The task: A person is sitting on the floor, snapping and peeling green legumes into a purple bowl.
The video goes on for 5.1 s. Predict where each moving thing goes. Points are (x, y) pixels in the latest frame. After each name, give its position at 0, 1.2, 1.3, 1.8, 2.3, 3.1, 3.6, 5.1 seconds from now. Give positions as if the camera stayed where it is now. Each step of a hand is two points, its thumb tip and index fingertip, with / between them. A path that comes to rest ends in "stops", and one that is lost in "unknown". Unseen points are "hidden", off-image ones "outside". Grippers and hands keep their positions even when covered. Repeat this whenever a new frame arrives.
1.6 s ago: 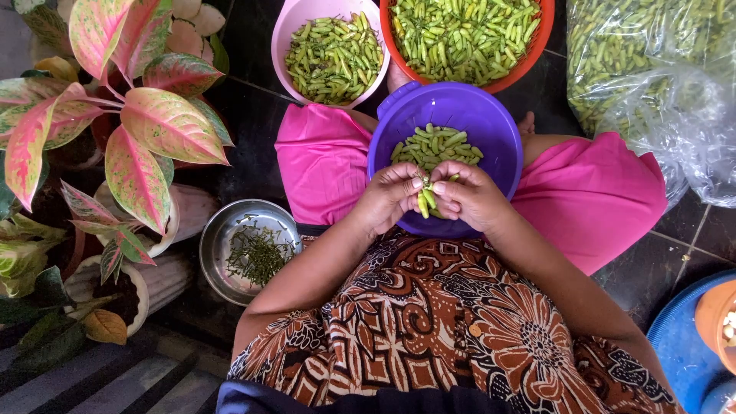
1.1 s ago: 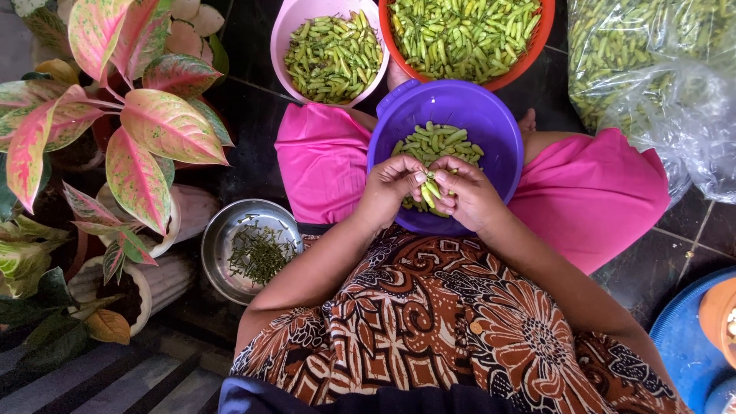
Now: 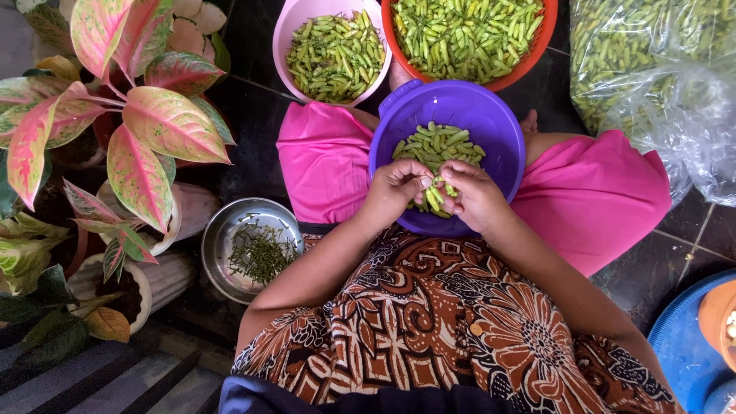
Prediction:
small bunch of green pods: (436, 195) (428, 180) (426, 190) hidden hidden hidden hidden hidden
left hand: (429, 178)/(428, 175) (420, 166)/(421, 165) (417, 174)/(417, 175) (273, 217)/(271, 218) (258, 207)/(251, 212) (331, 174)/(328, 175) (351, 180)/(349, 179) (368, 183)/(368, 183)
right hand: (445, 172)/(443, 177) (428, 188)/(428, 184) (424, 194)/(424, 193) (448, 151)/(441, 141) (432, 137)/(432, 133) (441, 142)/(437, 141) (426, 148)/(432, 145) (445, 148)/(432, 141)

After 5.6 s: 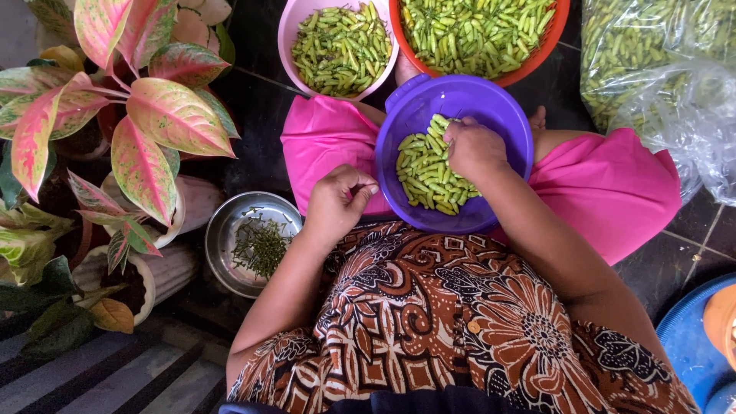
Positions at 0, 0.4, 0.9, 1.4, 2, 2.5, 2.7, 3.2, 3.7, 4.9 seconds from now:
small bunch of green pods: hidden hidden hidden hidden hidden hidden hidden (340, 58) (368, 77) (435, 174)
left hand: (373, 188)/(374, 187) (373, 190)/(373, 189) (395, 199)/(396, 185) (302, 189)/(305, 187) (348, 105)/(354, 97) (371, 89)/(359, 83) (371, 94)/(366, 84) (345, 56)/(350, 61) (350, 66)/(358, 72) (441, 178)/(445, 184)
right hand: (454, 144)/(449, 142) (461, 146)/(455, 146) (443, 175)/(436, 171) (456, 185)/(449, 169) (594, 194)/(597, 192) (593, 196)/(596, 191) (592, 193)/(594, 191) (595, 194)/(596, 192) (541, 184)/(543, 171) (460, 173)/(456, 158)

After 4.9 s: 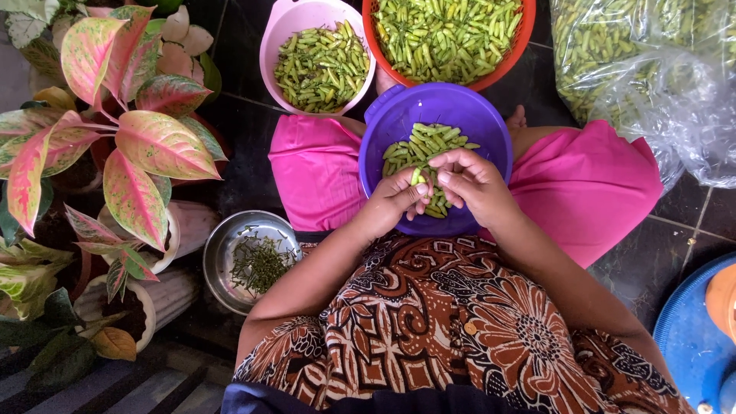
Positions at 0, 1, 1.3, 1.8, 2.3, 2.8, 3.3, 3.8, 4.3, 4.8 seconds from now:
small bunch of green pods: (419, 179) (429, 181) (421, 181) (419, 185) (409, 170) (423, 164) (438, 173) (466, 174) hidden hidden
left hand: (424, 183)/(429, 188) (423, 179)/(424, 180) (425, 183)/(421, 185) (422, 177)/(421, 177) (396, 159)/(399, 163) (379, 157)/(384, 158) (422, 171)/(425, 175) (332, 203)/(343, 189) (272, 185)/(268, 183) (339, 83)/(326, 83)
right hand: (443, 177)/(437, 163) (438, 175)/(445, 173) (432, 178)/(439, 177) (428, 194)/(433, 180) (416, 174)/(415, 168) (424, 178)/(426, 170) (415, 180)/(415, 163) (458, 148)/(460, 148) (491, 162)/(495, 134) (519, 179)/(522, 168)

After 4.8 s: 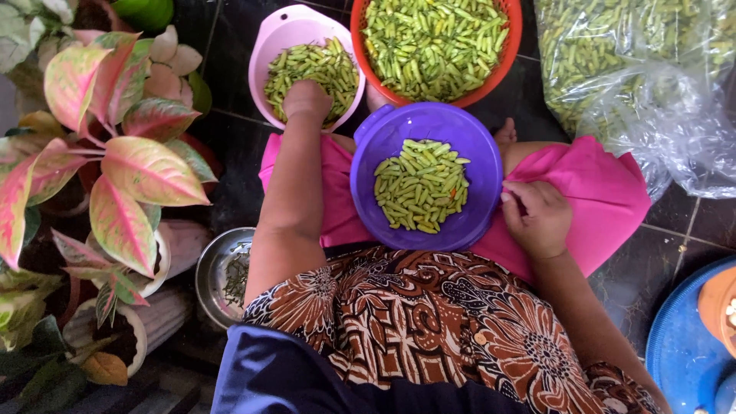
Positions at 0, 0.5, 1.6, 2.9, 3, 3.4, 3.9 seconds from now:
small bunch of green pods: hidden hidden (402, 183) (414, 215) (415, 217) (415, 213) (434, 187)
left hand: (327, 98)/(314, 98) (337, 111)/(333, 102) (400, 178)/(402, 171) (400, 203)/(400, 189) (400, 207)/(401, 188) (399, 203)/(398, 195) (235, 225)/(238, 217)
right hand: (507, 193)/(509, 182) (504, 191)/(505, 184) (407, 187)/(409, 196) (411, 201)/(415, 198) (410, 203)/(412, 200) (406, 205)/(414, 203) (430, 189)/(430, 179)

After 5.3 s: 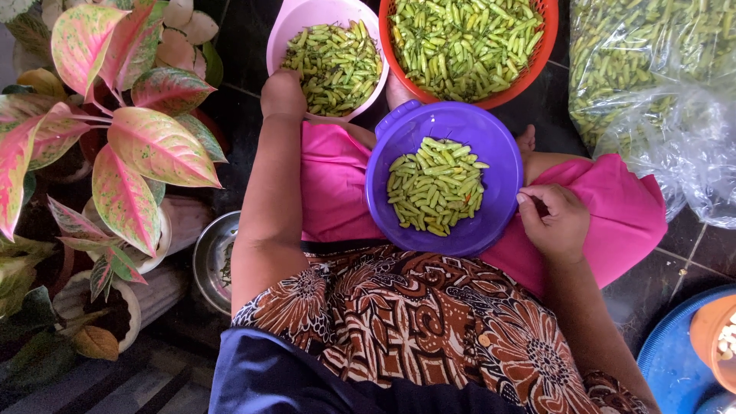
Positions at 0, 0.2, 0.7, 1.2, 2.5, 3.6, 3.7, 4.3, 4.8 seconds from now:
small bunch of green pods: hidden hidden hidden hidden hidden hidden hidden (310, 76) (413, 202)
left hand: (295, 77)/(294, 80) (299, 92)/(295, 65) (304, 91)/(291, 82) (288, 82)/(293, 79) (407, 193)/(408, 194) (298, 140)/(300, 131) (315, 116)/(318, 104) (310, 73)/(312, 70) (423, 185)/(428, 169)
right hand: (523, 198)/(527, 192) (524, 195)/(527, 190) (522, 197)/(526, 191) (523, 198)/(526, 192) (424, 196)/(426, 191) (550, 189)/(551, 177) (571, 194)/(572, 185) (555, 192)/(558, 183) (444, 189)/(436, 165)

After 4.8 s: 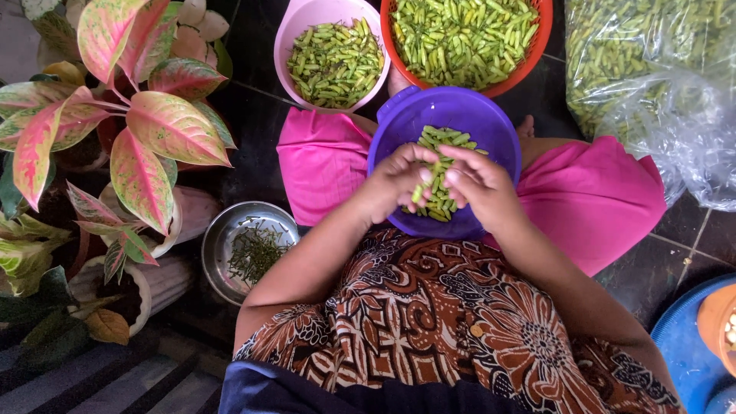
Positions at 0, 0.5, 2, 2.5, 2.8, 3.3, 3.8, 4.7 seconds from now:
small bunch of green pods: (420, 187) (437, 181) hidden hidden hidden hidden hidden hidden
small bunch of green pods: hidden hidden hidden hidden hidden hidden (299, 53) (424, 166)
left hand: (429, 170)/(435, 155) (430, 187)/(432, 178) (318, 155)/(322, 158) (295, 127)/(291, 123) (312, 93)/(308, 80) (320, 82)/(313, 69) (302, 56)/(302, 51) (424, 171)/(423, 167)
right hand: (450, 173)/(443, 149) (447, 175)/(450, 169) (450, 170)/(449, 174) (453, 180)/(454, 154) (459, 184)/(458, 166) (463, 180)/(460, 167) (465, 181)/(462, 166) (439, 166)/(441, 158)

